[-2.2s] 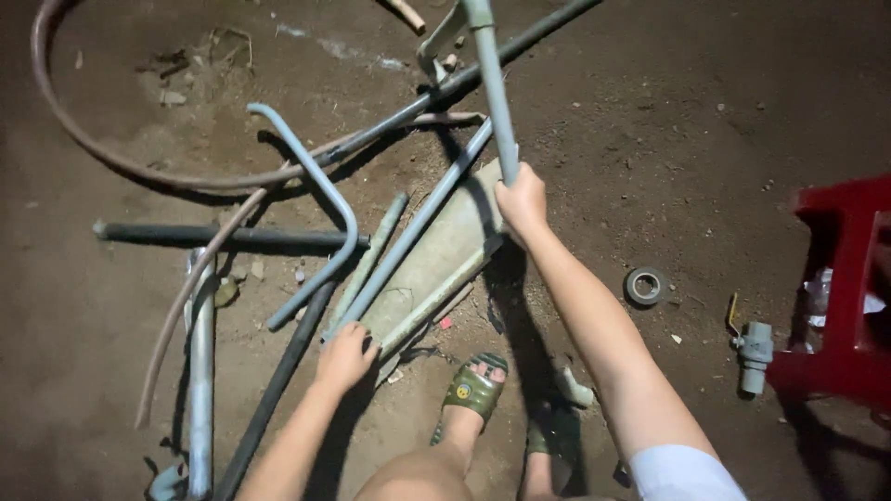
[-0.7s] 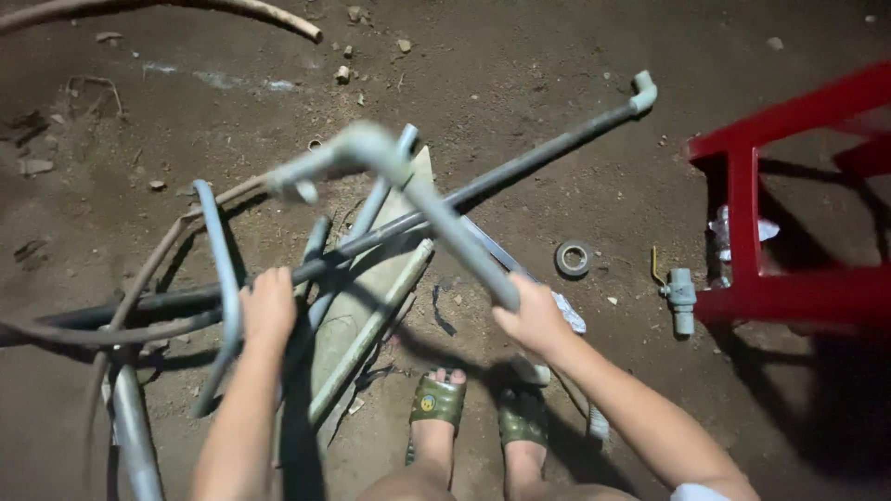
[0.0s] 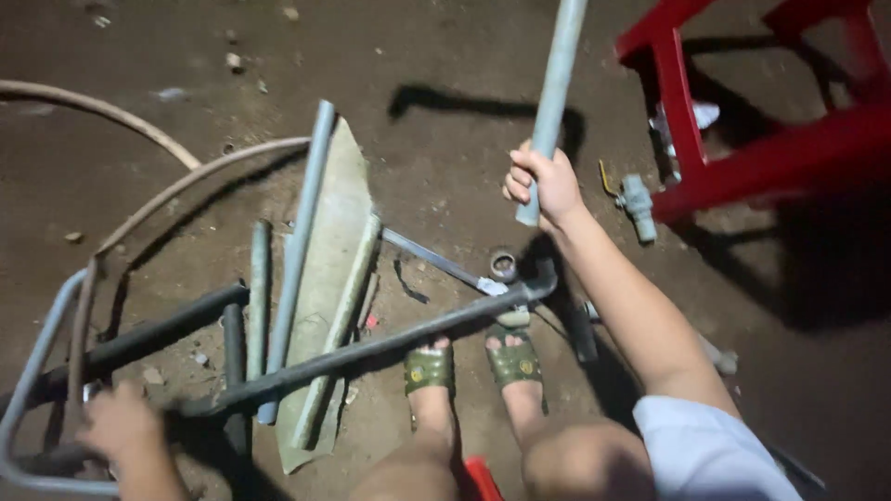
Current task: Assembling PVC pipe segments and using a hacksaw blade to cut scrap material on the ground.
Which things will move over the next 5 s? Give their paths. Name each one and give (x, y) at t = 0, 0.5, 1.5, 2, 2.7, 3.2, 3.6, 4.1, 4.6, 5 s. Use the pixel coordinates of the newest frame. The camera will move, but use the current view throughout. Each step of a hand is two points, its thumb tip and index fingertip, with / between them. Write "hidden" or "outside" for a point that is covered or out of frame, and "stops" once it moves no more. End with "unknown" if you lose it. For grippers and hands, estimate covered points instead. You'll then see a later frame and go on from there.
bent light grey PVC pipe assembly with elbows: (564, 56) (563, 94) (624, 49) (574, 51) (517, 88) (419, 100) (366, 110) (596, 161) (566, 146) (508, 133)
long dark grey pipe with light elbow: (299, 376) (276, 374) (202, 307) (175, 309) (186, 319) (132, 336) (132, 336) (156, 348) (179, 340) (194, 336)
thin curved light blue pipe: (31, 376) (129, 460) outside stops
left hand: (138, 388)/(132, 394) (446, 333)/(419, 315) (340, 287)/(333, 276) (293, 306)/(291, 291) (310, 317)/(307, 300) (196, 201)/(291, 190) (311, 261)/(350, 240) (489, 321)/(492, 309) (421, 338)/(405, 312) (446, 333)/(416, 317)
right hand: (519, 155)/(527, 159) (527, 171)/(542, 180) (560, 175)/(575, 189) (564, 226)/(574, 230) (529, 237)/(537, 240) (511, 260)/(520, 258) (487, 239)/(493, 220) (541, 209)/(547, 228) (512, 213)/(532, 224) (479, 190)/(494, 201)

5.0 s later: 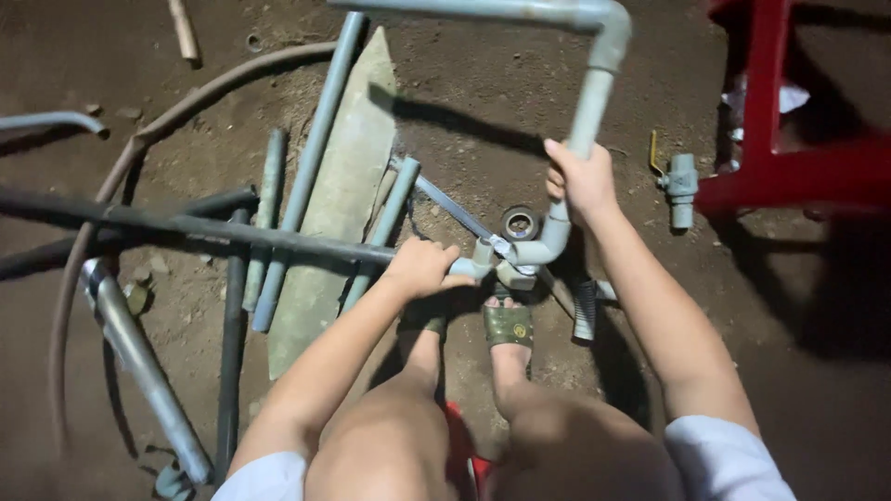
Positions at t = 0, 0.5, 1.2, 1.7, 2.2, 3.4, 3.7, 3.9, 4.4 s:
bent light grey PVC pipe assembly with elbows: (599, 84) (481, 58) (417, 140) (391, 193) (383, 183) (482, 142) (443, 172) (467, 145) (407, 129)
long dark grey pipe with light elbow: (223, 231) (253, 246) (265, 264) (265, 271) (261, 252) (313, 159) (318, 160) (317, 168) (334, 177)
left hand: (472, 285)/(444, 262) (479, 304)/(467, 276) (475, 323)/(479, 302) (470, 334)/(486, 297) (464, 318)/(470, 298) (383, 269)/(369, 257) (398, 258)/(401, 260) (403, 263)/(394, 258) (426, 262)/(389, 242)
right hand: (547, 142)/(560, 158) (484, 137)/(505, 138) (444, 197)/(463, 196) (430, 231)/(446, 231) (423, 227)/(434, 215) (466, 202)/(475, 207) (441, 226)/(451, 229) (454, 193)/(464, 196) (420, 186)/(432, 186)

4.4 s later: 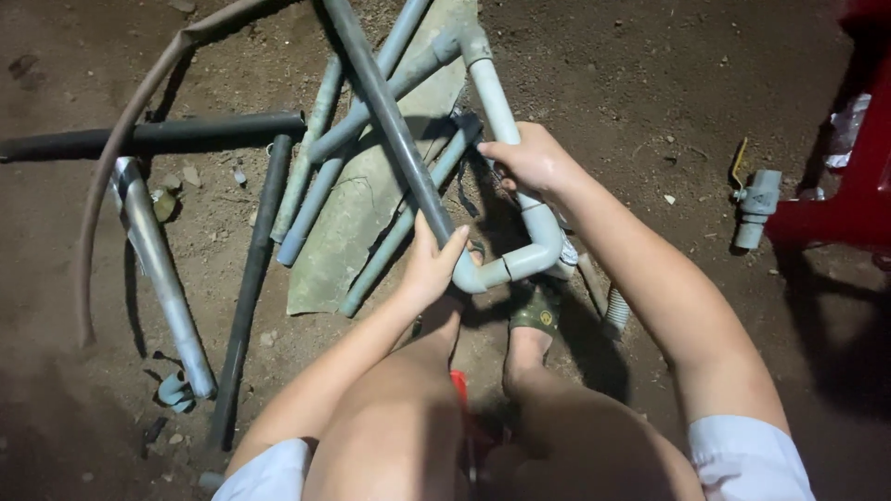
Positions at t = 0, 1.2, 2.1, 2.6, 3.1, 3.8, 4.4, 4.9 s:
bent light grey PVC pipe assembly with elbows: (486, 81) (507, 42) (493, 2) (487, 40) (482, 46) outside (472, 5) outside
long dark grey pipe with light elbow: (390, 118) (417, 42) (412, 48) (397, 41) (397, 48) (392, 38) (386, 41) (379, 39)
left hand: (475, 232)/(438, 201) (487, 152)/(463, 131) (468, 144)/(451, 131) (455, 142)/(440, 130) (455, 147)/(428, 136) (450, 138)/(411, 117) (445, 139)/(412, 123) (438, 141)/(407, 125)
right hand: (486, 148)/(498, 150) (524, 157)/(543, 112) (534, 148)/(549, 82) (518, 153)/(535, 106) (513, 158)/(529, 108) (525, 147)/(550, 83) (513, 148)/(530, 81) (509, 152)/(534, 77)

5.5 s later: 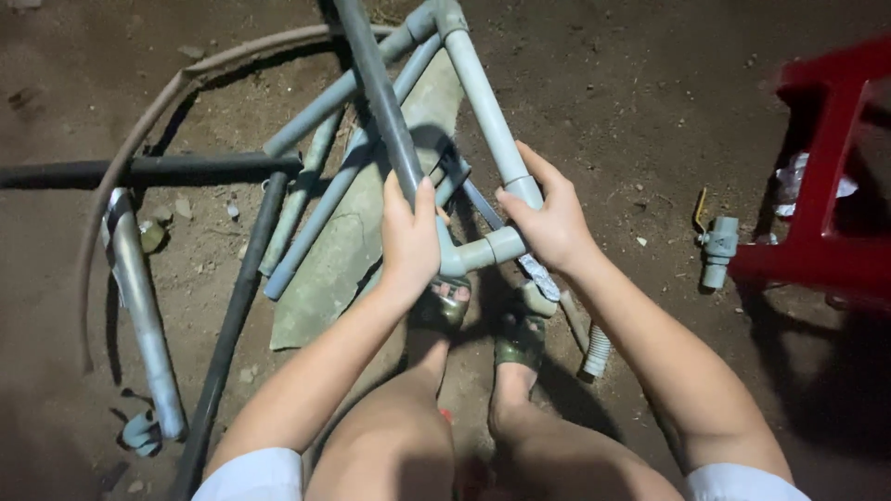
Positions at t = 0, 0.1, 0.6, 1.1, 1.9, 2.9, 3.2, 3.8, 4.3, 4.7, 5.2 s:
bent light grey PVC pipe assembly with elbows: (471, 72) (464, 96) (471, 100) (562, 66) (637, 112) (667, 82) (712, 69) (723, 69) (720, 76) (681, 85) (730, 118)
long dark grey pipe with light elbow: (384, 104) (385, 103) (391, 95) (380, 106) (330, 106) (295, 75) (296, 74) (300, 79) (301, 79) (307, 83) (296, 100)
left hand: (427, 180)/(402, 166) (428, 182)/(404, 167) (427, 172)/(412, 164) (421, 186)/(400, 179) (360, 192)/(367, 209) (293, 123)/(317, 127) (293, 121)/(319, 124) (294, 121)/(321, 124) (296, 123)/(323, 128) (306, 139)/(327, 144) (328, 198)/(313, 202)
right hand: (499, 204)/(516, 151) (496, 207)/(511, 159) (496, 208)/(503, 176) (529, 203)/(572, 152) (643, 233)/(655, 199) (714, 286)/(711, 223) (717, 290)/(734, 225) (717, 288)/(731, 221) (727, 302)/(740, 235) (731, 293)/(728, 230) (714, 229)/(716, 197)

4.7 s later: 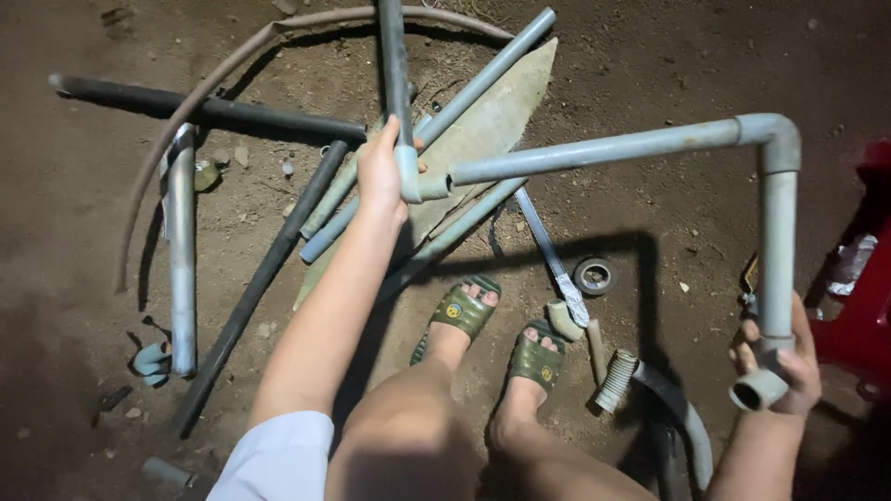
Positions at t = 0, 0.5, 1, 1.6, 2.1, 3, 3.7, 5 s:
bent light grey PVC pipe assembly with elbows: (766, 139) (803, 182) (805, 203) (793, 191) stops
long dark grey pipe with light elbow: (395, 67) (381, 81) (355, 79) (337, 88) (351, 29) stops
short greenish-grey PVC pipe: (448, 237) (448, 237) (448, 237) (448, 237) (466, 226) (441, 154) (432, 161) (407, 184)
hacksaw blade with wrapped handle: (544, 245) (544, 245) (544, 245) (544, 245) (553, 240) (549, 224) (559, 222) (497, 130)
left hand: (388, 122)/(405, 130) (385, 182)/(369, 183) (354, 202)/(331, 190) (336, 212)/(321, 188) (453, 244)/(443, 238) (434, 178)/(428, 151) (431, 185)/(421, 159) (448, 159)/(442, 132)
right hand: (780, 359)/(790, 295) (773, 291)/(779, 258) (764, 278)/(778, 248) (734, 288)/(767, 279) (596, 307)/(611, 301) (589, 297)/(608, 295) (600, 291)/(606, 291) (523, 181)/(536, 189)

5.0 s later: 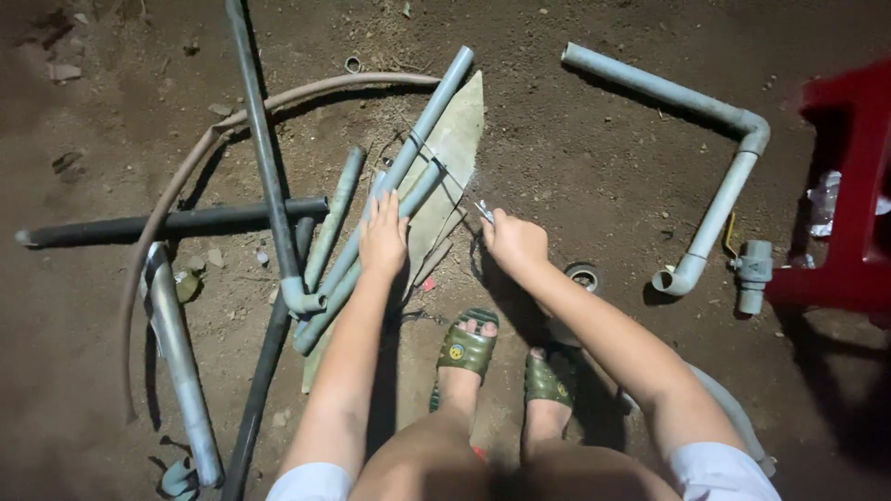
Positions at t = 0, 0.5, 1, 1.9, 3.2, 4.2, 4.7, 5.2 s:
hacksaw blade with wrapped handle: (448, 174) (438, 154) (433, 164) (448, 166) (444, 173) (441, 163) (490, 215) (464, 188)
left hand: (407, 219)/(395, 193) (408, 230)/(398, 201) (411, 229)/(397, 201) (415, 237)/(402, 214) (419, 230)/(395, 221) (421, 228)/(404, 212) stops
right hand: (485, 223)/(501, 227) (482, 217)/(497, 221) (468, 211)/(483, 214) (486, 231)/(501, 234) (491, 235)/(505, 238) (490, 231)/(504, 233) (545, 281)/(561, 280) (504, 238)/(517, 237)

